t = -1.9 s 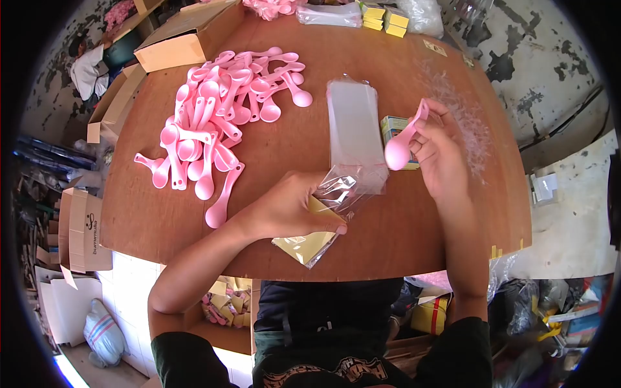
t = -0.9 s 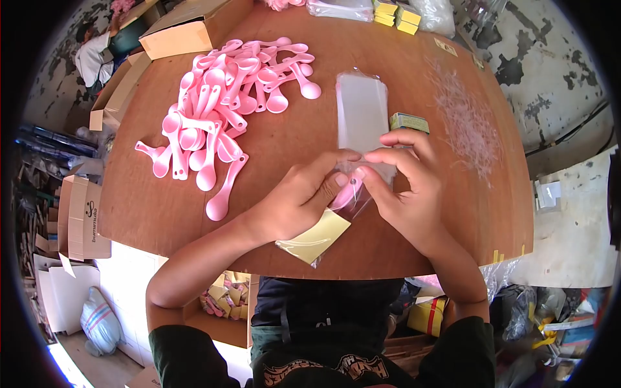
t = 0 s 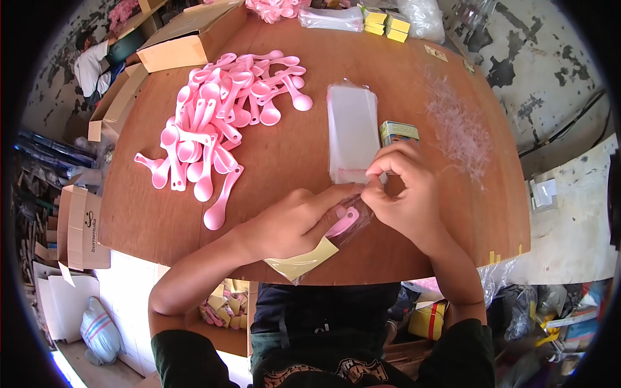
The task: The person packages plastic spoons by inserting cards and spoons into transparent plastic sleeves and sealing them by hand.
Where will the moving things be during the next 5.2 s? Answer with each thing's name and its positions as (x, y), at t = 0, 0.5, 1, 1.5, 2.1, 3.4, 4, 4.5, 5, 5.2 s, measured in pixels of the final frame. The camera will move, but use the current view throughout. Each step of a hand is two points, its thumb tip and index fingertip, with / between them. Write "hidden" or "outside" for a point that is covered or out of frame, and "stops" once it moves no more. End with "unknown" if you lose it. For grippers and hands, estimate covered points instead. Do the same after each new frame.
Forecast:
pink plastic spoon: (337, 228) (334, 219) (337, 220) (322, 193) (321, 186) (326, 191) (330, 186) (339, 105) (323, 187) (325, 180)
clear plastic sleeve: (332, 231) (325, 230) (330, 228) (319, 188) (319, 182) (322, 184) (327, 181) (350, 94) (336, 181) (340, 181)
yellow-backed card: (303, 257) (300, 255) (303, 253) (312, 223) (314, 219) (314, 220) (325, 217) (354, 110) (331, 219) (335, 217)
left hand: (336, 210)/(355, 187) (327, 205)/(337, 193) (324, 210)/(351, 191) (303, 159)/(320, 142) (301, 151)/(318, 138) (307, 151)/(320, 137) (309, 158)/(322, 137) (301, 158)/(289, 110) (340, 201)/(339, 162) (334, 182)/(338, 161)
right hand: (373, 176)/(378, 173) (354, 189)/(358, 187) (366, 187)/(369, 183) (490, 111)/(484, 110) (480, 101)/(472, 95) (506, 158)/(500, 153) (359, 154)/(353, 142) (370, 82)/(369, 78) (369, 149)/(359, 155) (362, 165)/(356, 163)

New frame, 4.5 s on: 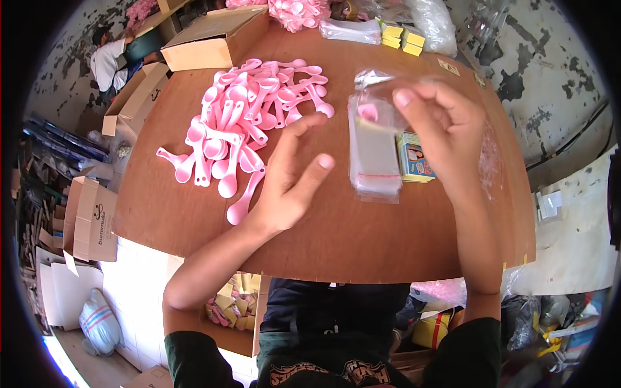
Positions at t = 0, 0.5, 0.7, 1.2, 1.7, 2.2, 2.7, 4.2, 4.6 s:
pink plastic spoon: (369, 113) (347, 188) (348, 181) (350, 184) (352, 185) (353, 186) (355, 182) hidden hidden
clear plastic sleeve: (378, 105) (359, 182) (362, 182) (361, 188) (361, 203) (360, 205) (361, 201) (304, 314) hidden
yellow-backed card: (381, 118) (353, 217) (356, 216) (357, 213) (357, 216) (357, 218) (359, 213) (299, 318) hidden
left hand: (332, 159)/(320, 116) (361, 201)/(361, 165) (357, 183)/(361, 165) (344, 168)/(358, 159) (337, 172)/(356, 170) (337, 173)/(348, 179) (348, 190)/(352, 174) (285, 305)/(301, 291) (293, 324)/(296, 303)
right hand: (396, 95)/(395, 92) (390, 155)/(380, 159) (382, 169)/(376, 168) (387, 168)/(382, 161) (393, 177)/(385, 176) (395, 182)/(384, 181) (382, 189)/(383, 172) (407, 173)/(401, 158) (391, 173)/(393, 166)

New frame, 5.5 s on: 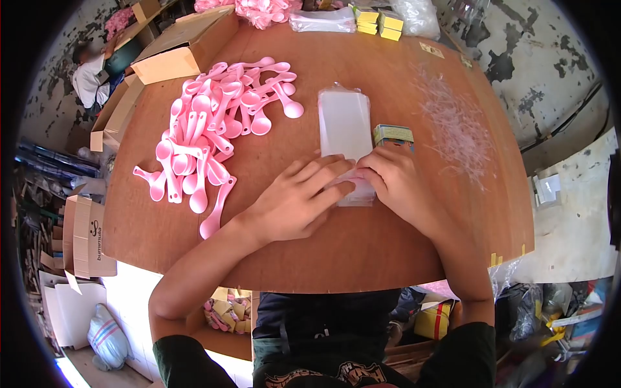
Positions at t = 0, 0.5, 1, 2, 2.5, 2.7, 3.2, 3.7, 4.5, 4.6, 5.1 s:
clear plastic sleeve: (346, 141) (343, 146) (292, 160) (311, 218) (312, 224) (312, 222) (314, 220) (338, 208) (344, 191) (344, 193) (326, 233)
yellow-backed card: (395, 143) (395, 143) (396, 154) (352, 167) (336, 193) (318, 211) (308, 225) (322, 226) (322, 199) (320, 202) (302, 262)
left hand: (327, 202)/(343, 186) (329, 191)/(337, 176) (292, 143)/(297, 131) (327, 188)/(333, 184) (336, 200)/(338, 195) (337, 196)/(338, 194) (348, 177)/(351, 176) (394, 168)/(388, 168) (338, 206)/(341, 184) (337, 209)/(340, 186) (341, 249)/(344, 234)
right hand: (365, 166)/(367, 167) (363, 182)/(368, 180) (409, 169)/(409, 155) (393, 152)/(391, 144) (367, 173)/(363, 167) (353, 191)/(347, 184) (349, 213)/(336, 196) (362, 209)/(353, 189) (364, 189)/(358, 181) (363, 193)/(355, 186) (344, 127)/(340, 123)

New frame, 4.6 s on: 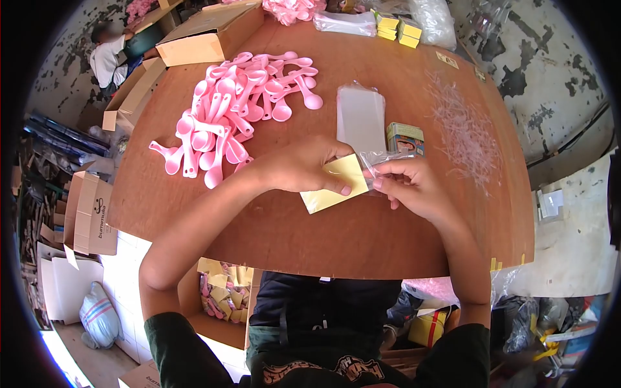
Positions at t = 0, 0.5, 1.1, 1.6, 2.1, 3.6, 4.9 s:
pink plastic spoon: (307, 92) (307, 92) (313, 95) (380, 102) (387, 164) (389, 155) (412, 82)
clear plastic sleeve: (357, 178) (339, 214) (336, 210) (330, 211) (334, 209) (338, 206) (410, 89)
yellow-backed card: (335, 183) (314, 239) (310, 237) (307, 235) (316, 233) (320, 228) (396, 103)
left hand: (349, 192)/(354, 172) (351, 230)/(354, 217) (342, 233)/(350, 219) (343, 230)/(348, 217) (347, 229)/(351, 216) (350, 194)/(353, 192) (332, 168)/(330, 131)
right hand: (375, 179)/(367, 173) (361, 117)/(358, 115) (301, 75)/(304, 70) (384, 77)/(399, 62) (401, 141)/(412, 128) (406, 140)/(426, 128) (438, 72)/(433, 57)

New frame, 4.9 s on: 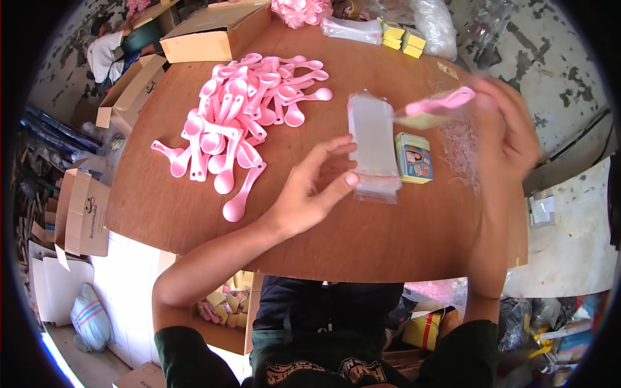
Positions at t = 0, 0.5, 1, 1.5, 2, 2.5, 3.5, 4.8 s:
pink plastic spoon: (440, 103) (357, 213) (351, 218) (350, 225) (354, 226) (355, 232) (349, 202) (349, 206)
clear plastic sleeve: (437, 109) (363, 219) (354, 227) (350, 234) (357, 235) (355, 240) (355, 207) (357, 210)
yellow-backed card: (423, 120) (352, 249) (339, 252) (333, 258) (336, 256) (334, 263) (346, 235) (346, 239)
left hand: (357, 178)/(352, 141) (350, 177)/(361, 169) (354, 195)/(365, 175) (354, 202)/(370, 184) (359, 202)/(369, 177) (358, 213)/(372, 189) (352, 176)/(356, 161) (355, 180)/(360, 167)
right hand: (463, 97)/(459, 82) (406, 161)/(392, 156) (375, 177)/(376, 172) (394, 180)/(394, 178) (383, 197)/(391, 187) (388, 191)/(390, 189) (522, 145)/(520, 119) (504, 178)/(506, 179)

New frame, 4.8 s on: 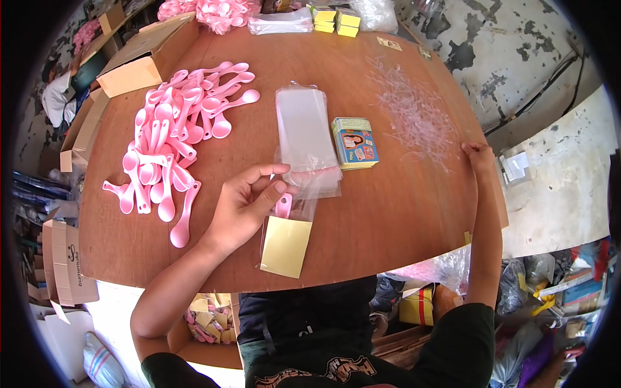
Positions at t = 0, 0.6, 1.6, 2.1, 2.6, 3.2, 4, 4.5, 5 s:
pink plastic spoon: (282, 210) (283, 213) (283, 192) (284, 190) (286, 193) (278, 195) hidden hidden hidden
clear plastic sleeve: (291, 213) (291, 215) (292, 186) (296, 205) (296, 208) (290, 217) hidden hidden hidden
yellow-backed card: (286, 246) (285, 249) (296, 219) (296, 220) (296, 222) (292, 232) hidden hidden hidden
left hand: (281, 183)/(287, 167) (282, 185)/(289, 170) (271, 179)/(278, 162) (267, 178)/(280, 166) (260, 182)/(278, 178) (270, 222)/(271, 183) (358, 374)/outside (379, 358)/outside (282, 160)/(282, 159)
right hand: (466, 143)/(468, 143) (468, 150)/(465, 145) (303, 172)/(298, 167) (320, 172)/(309, 170) (321, 175)/(310, 176) (318, 179)/(318, 161) (314, 164)/(319, 164) (315, 169)/(320, 168) (319, 168)/(319, 168)

